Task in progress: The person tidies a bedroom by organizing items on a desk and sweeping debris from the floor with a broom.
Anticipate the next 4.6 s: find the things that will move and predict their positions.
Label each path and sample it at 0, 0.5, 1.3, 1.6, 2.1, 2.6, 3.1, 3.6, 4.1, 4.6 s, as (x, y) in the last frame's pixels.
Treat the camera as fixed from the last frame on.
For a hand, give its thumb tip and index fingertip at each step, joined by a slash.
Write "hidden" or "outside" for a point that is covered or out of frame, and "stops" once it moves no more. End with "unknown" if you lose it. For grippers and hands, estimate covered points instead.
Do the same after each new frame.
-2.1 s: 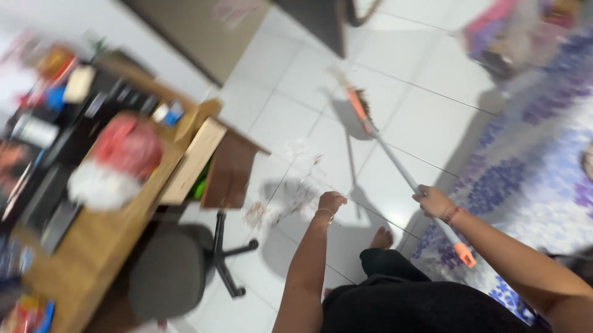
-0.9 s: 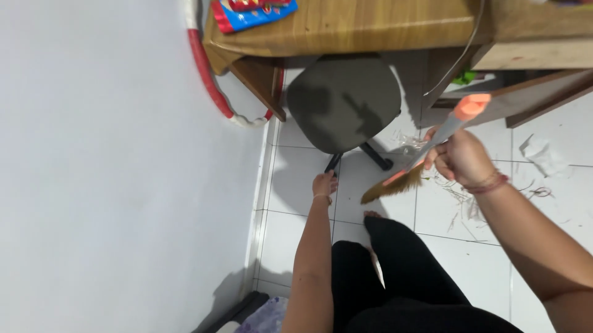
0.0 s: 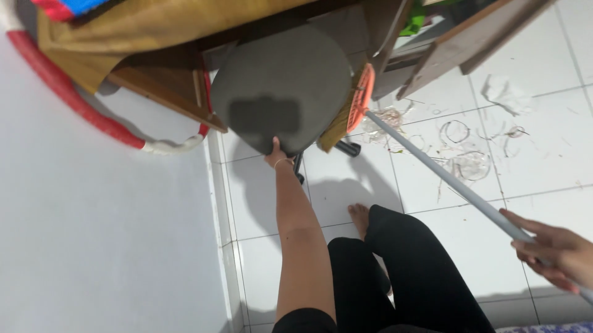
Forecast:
broom with grey handle and orange head: (426, 159) (457, 167) (445, 191) (445, 182) (418, 172) (425, 187) (382, 199) (276, 176) (318, 132) (307, 96)
grey wheeled stool: (281, 90) (282, 113) (250, 197) (239, 222) (239, 222) (254, 277) (256, 297) (240, 277) stops
left hand: (274, 136)/(270, 150) (272, 168)/(270, 181) (282, 262)/(273, 289) (314, 304)/(293, 326) (314, 332)/outside outside (291, 317)/outside (267, 258)/(246, 257) (267, 185)/(256, 185) (285, 159)/(284, 158)
right hand: (515, 244)/(499, 212) (539, 269)/(532, 272) (566, 271)/(544, 259) (540, 237)/(515, 216) (481, 205)/(468, 188) (495, 218)/(474, 199) (436, 224)/(427, 209) (316, 180)/(323, 182) (365, 161)/(375, 171) (347, 123)/(351, 130)

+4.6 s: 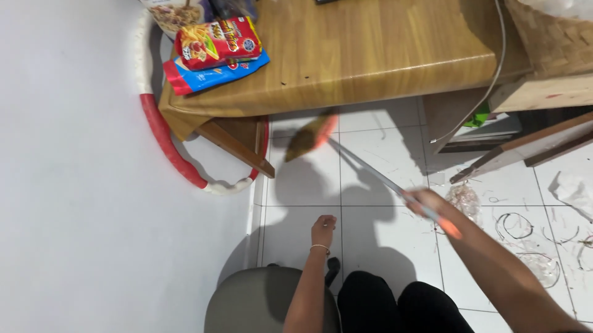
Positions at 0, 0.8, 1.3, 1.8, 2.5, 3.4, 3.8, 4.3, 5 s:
broom with grey handle and orange head: (366, 166) (386, 158) (469, 199) (554, 293) (387, 254) (448, 264) (387, 239) outside outside
brown wooden cabinet door: (524, 146) (524, 146) (524, 146) (524, 146) (524, 146) (524, 146) (524, 146) (524, 146) outside
left hand: (335, 219)/(334, 217) (360, 206)/(359, 204) (374, 208)/(372, 210) (423, 231)/(416, 235) (367, 284)/(365, 283) (353, 261)/(352, 261) (338, 266)/(338, 269) (386, 300)/(383, 303) outside
right hand: (401, 199)/(404, 205) (410, 190)/(414, 199) (470, 235)/(468, 244) outside (421, 303)/(424, 310) outside (422, 273)/(427, 282) outside outside

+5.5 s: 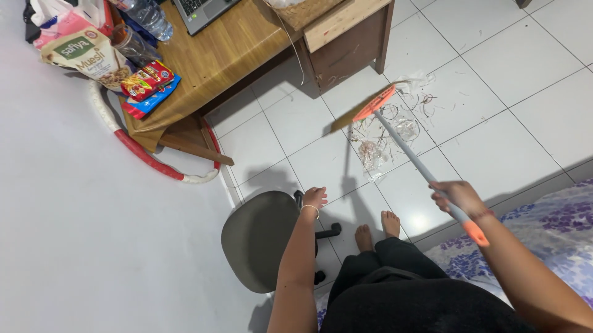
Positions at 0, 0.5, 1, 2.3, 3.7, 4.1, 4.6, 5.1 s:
broom with grey handle and orange head: (406, 150) (372, 130) (366, 126) (364, 83) (361, 72) (362, 78) stops
left hand: (326, 186)/(325, 190) (321, 196)/(319, 199) (324, 191)/(323, 193) (330, 129)/(330, 132) (332, 101)/(331, 101) (321, 95)/(316, 90) (322, 99)/(320, 98) (326, 111)/(324, 111)
right hand: (430, 181)/(430, 189) (389, 163)/(388, 165) (382, 173)/(380, 177) (381, 81)/(379, 87) (359, 64)/(359, 68) (369, 69)/(370, 67) (368, 72)/(369, 72) (369, 72)/(369, 72)

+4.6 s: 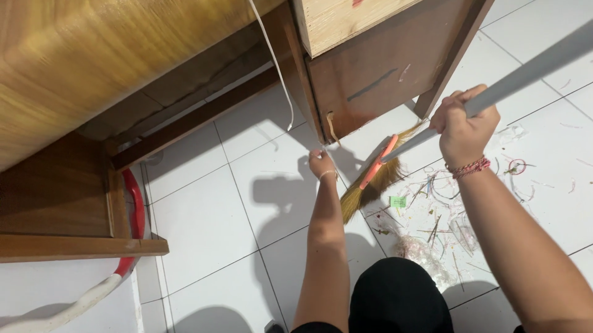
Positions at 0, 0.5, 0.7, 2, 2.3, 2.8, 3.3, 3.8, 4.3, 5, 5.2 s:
broom with grey handle and orange head: (435, 130) (439, 129) (431, 127) (458, 113) (467, 118) (486, 124) (499, 144) outside outside outside outside
brown wooden cabinet door: (380, 72) (380, 72) (380, 72) (379, 79) (385, 87) stops
left hand: (323, 153)/(320, 151) (329, 173)/(325, 172) (339, 156)/(328, 158) (376, 144)/(380, 132) (391, 148)/(389, 145) (365, 155)/(383, 145) (365, 191)/(361, 190) (371, 204)/(365, 210) (465, 234)/(448, 233) outside outside
right hand: (453, 111)/(458, 111) (458, 110)/(461, 111) (443, 108)/(449, 107) (442, 103)/(448, 111) (455, 109)/(460, 116) (475, 110)/(480, 119) (505, 125)/(509, 130) outside outside outside outside

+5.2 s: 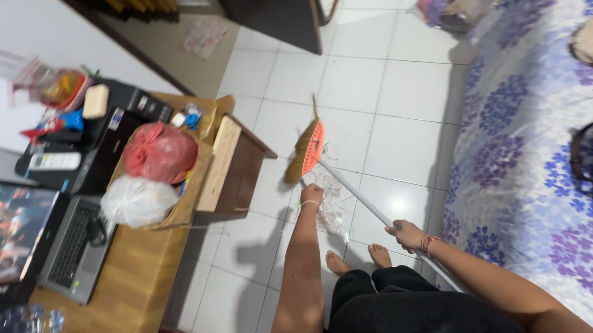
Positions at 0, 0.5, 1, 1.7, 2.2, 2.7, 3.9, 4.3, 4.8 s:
broom with grey handle and orange head: (361, 198) (429, 159) (464, 117) (498, 66) (534, 46) stops
clear plastic bag of colorful clothes: (454, 13) (454, 13) (454, 13) (454, 13) (454, 13) outside outside outside outside
left hand: (323, 188)/(321, 189) (352, 180)/(348, 181) (362, 152)/(355, 152) (484, 10)/outside outside outside outside outside outside
right hand: (387, 228)/(391, 233) (463, 214)/(464, 203) (471, 140)/(470, 144) (538, 59)/(521, 57) outside outside outside outside outside

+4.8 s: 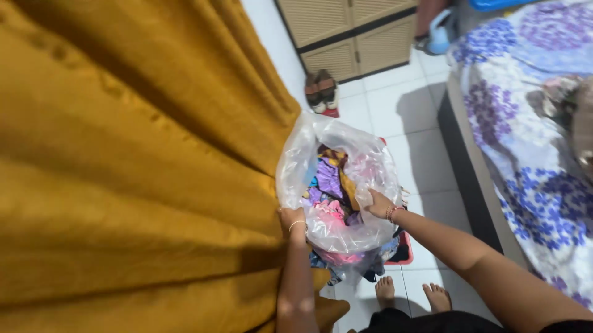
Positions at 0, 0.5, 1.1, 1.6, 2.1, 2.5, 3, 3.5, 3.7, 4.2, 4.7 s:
left hand: (301, 209)/(287, 210) (421, 206)/(418, 171) outside outside unknown
right hand: (362, 208)/(368, 189) (460, 227)/(460, 222) outside outside unknown

